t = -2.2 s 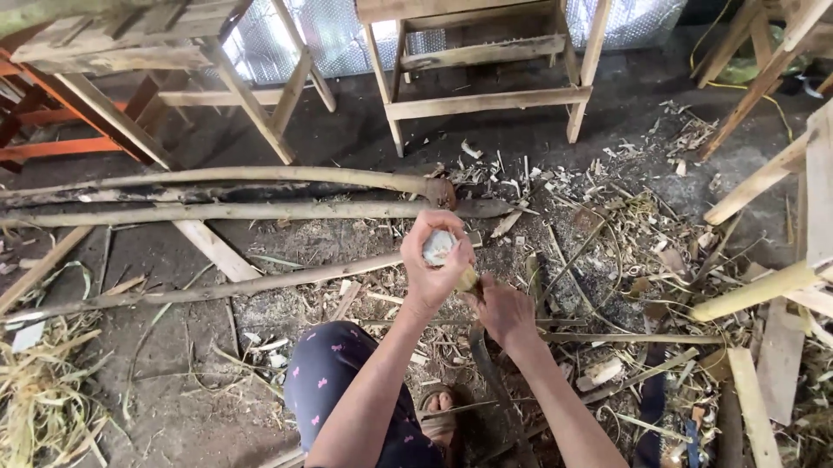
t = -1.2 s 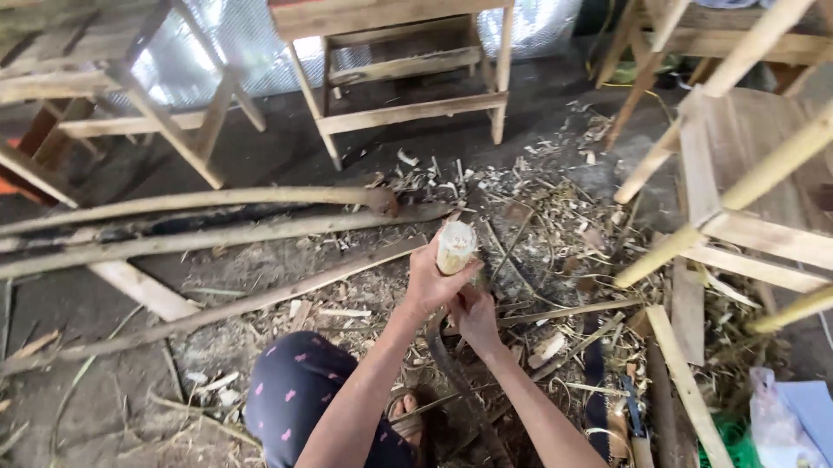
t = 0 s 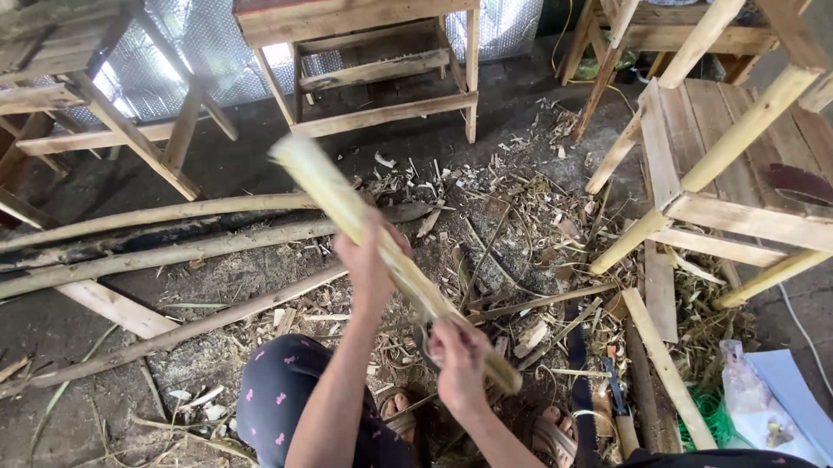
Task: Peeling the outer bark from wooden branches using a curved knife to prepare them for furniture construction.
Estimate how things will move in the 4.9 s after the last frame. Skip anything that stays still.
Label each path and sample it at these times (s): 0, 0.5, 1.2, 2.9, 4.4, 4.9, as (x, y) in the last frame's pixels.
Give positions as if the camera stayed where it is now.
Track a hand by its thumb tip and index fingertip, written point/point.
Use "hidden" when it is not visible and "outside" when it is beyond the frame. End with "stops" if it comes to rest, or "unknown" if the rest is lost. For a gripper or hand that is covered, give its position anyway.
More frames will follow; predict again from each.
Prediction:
short pale peeled branch: (393, 263) (350, 248) (379, 267) (347, 264) (397, 263) (401, 276)
left hand: (379, 213)/(376, 213) (353, 211)/(340, 202) (339, 215)/(347, 223) (276, 218)/(295, 232) (376, 228)/(359, 232) (384, 235)/(389, 241)
right hand: (441, 326)/(435, 327) (509, 323)/(533, 281) (462, 291)/(459, 301) (600, 312)/(628, 296) (511, 326)/(513, 306) (557, 303)/(542, 314)

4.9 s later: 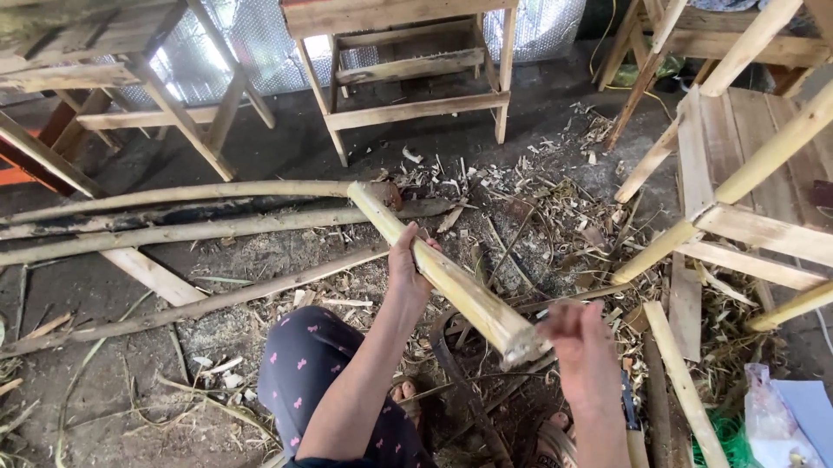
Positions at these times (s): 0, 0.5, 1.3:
short pale peeled branch: (429, 264) (429, 277) (421, 288)
curved knife: (456, 374) (456, 374) (484, 366)
left hand: (416, 222)/(419, 229) (418, 259)/(398, 269) (467, 284)/(460, 270)
right hand: (586, 302)/(569, 311) (542, 296)/(530, 280) (509, 429)/(517, 413)

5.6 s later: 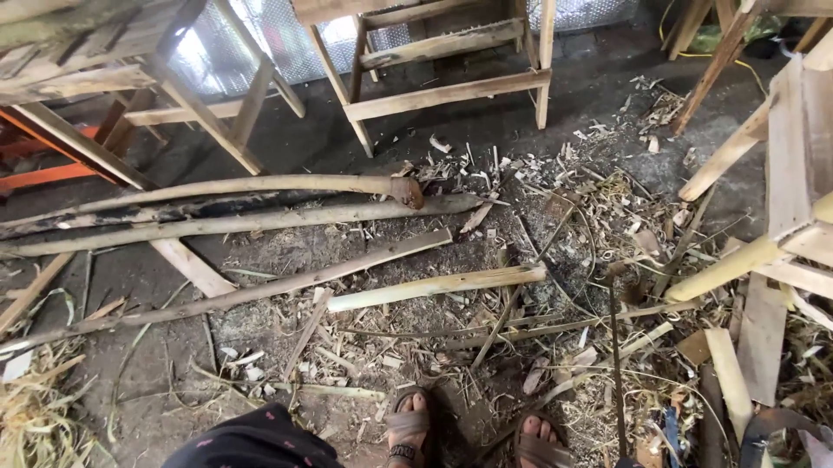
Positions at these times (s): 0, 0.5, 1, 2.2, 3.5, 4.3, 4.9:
short pale peeled branch: (436, 286) (436, 286) (410, 294) (418, 290) stops
hand saw with dark blade: hidden hidden (550, 386) (544, 352) (550, 393) (547, 363) (541, 354)
left hand: (426, 414)/(421, 394) (487, 237)/(486, 227) (522, 272)/(514, 276) (520, 265)/(517, 271) (514, 269)/(516, 266) stops

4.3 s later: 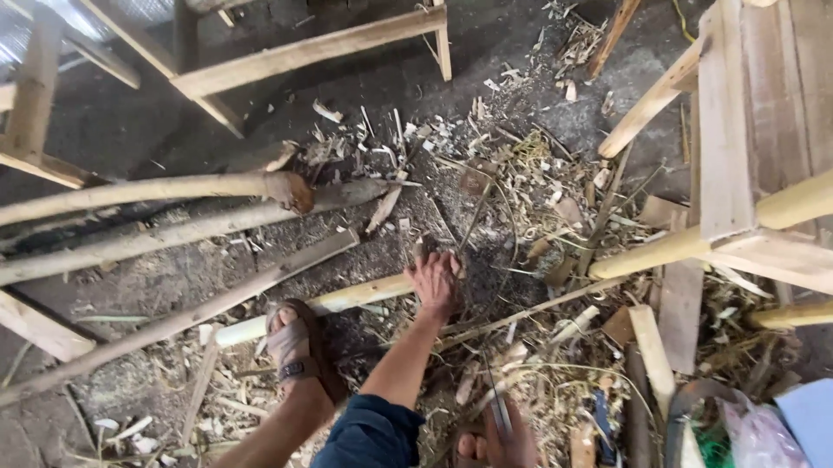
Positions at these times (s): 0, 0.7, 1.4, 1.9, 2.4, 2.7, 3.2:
hand saw with dark blade: (491, 377) (485, 349) (495, 419) (504, 407) (491, 372) (497, 412) (502, 405)
right hand: (479, 418)/(498, 397) (482, 390)/(493, 376) (493, 437)/(497, 427) (481, 427)/(494, 418) (491, 410)/(499, 396) (476, 436)/(499, 417) (481, 428)/(498, 415)

